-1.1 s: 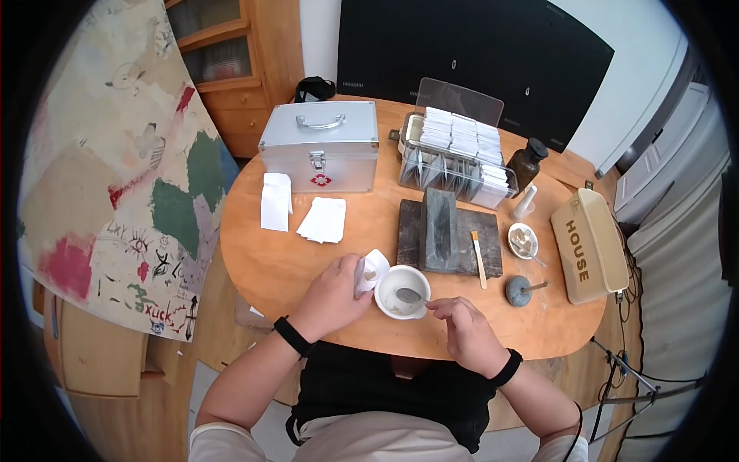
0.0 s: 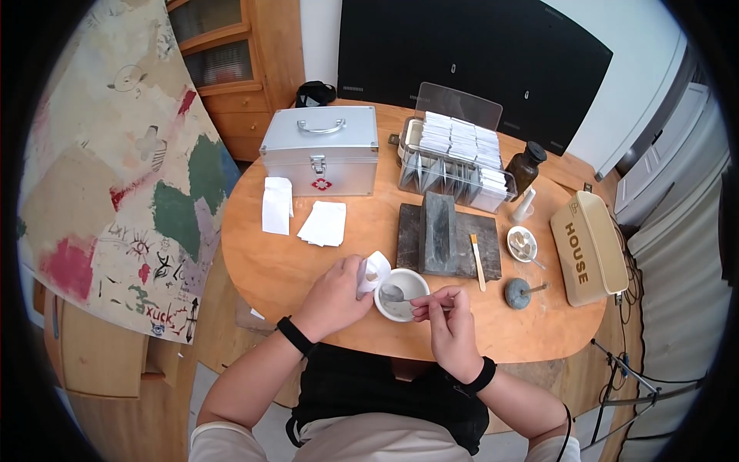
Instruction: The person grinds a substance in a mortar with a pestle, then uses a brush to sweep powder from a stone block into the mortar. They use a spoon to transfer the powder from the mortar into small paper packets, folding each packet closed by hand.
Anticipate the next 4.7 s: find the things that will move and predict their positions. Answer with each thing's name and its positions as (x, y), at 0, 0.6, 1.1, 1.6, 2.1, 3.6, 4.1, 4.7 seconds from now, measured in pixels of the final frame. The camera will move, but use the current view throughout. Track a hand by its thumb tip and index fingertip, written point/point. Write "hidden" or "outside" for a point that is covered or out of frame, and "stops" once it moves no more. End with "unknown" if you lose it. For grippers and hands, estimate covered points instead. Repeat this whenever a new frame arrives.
metal spoon: (408, 300) (403, 283) (406, 301) (414, 303) (419, 296) (408, 313) (409, 302) (427, 293)
right hand: (429, 303)/(433, 298) (427, 322)/(413, 314) (433, 329)/(422, 321) (444, 322)/(434, 314) (439, 317)/(424, 303) (420, 333)/(420, 325) (429, 303)/(433, 298) (450, 302)/(454, 296)

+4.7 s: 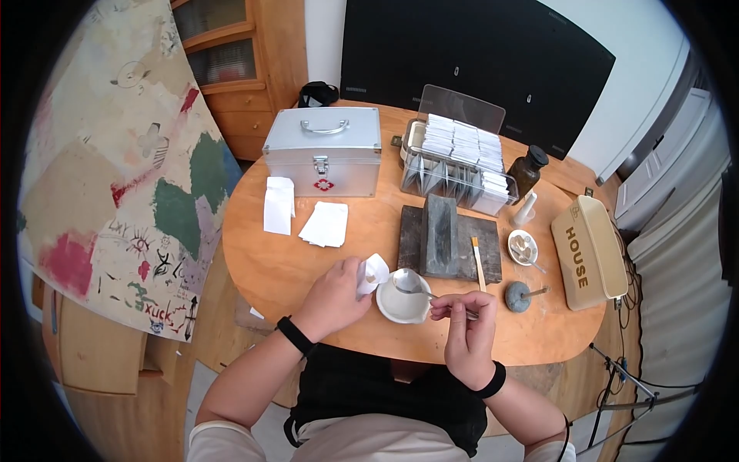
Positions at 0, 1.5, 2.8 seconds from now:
small white paper packet: (372, 275) (287, 212) (283, 230)
left hand: (368, 294)/(359, 264) (296, 233)/(277, 223) (277, 217)/(279, 216)
right hand: (451, 304)/(455, 298) (445, 305)/(447, 299) (394, 336)/(380, 317)

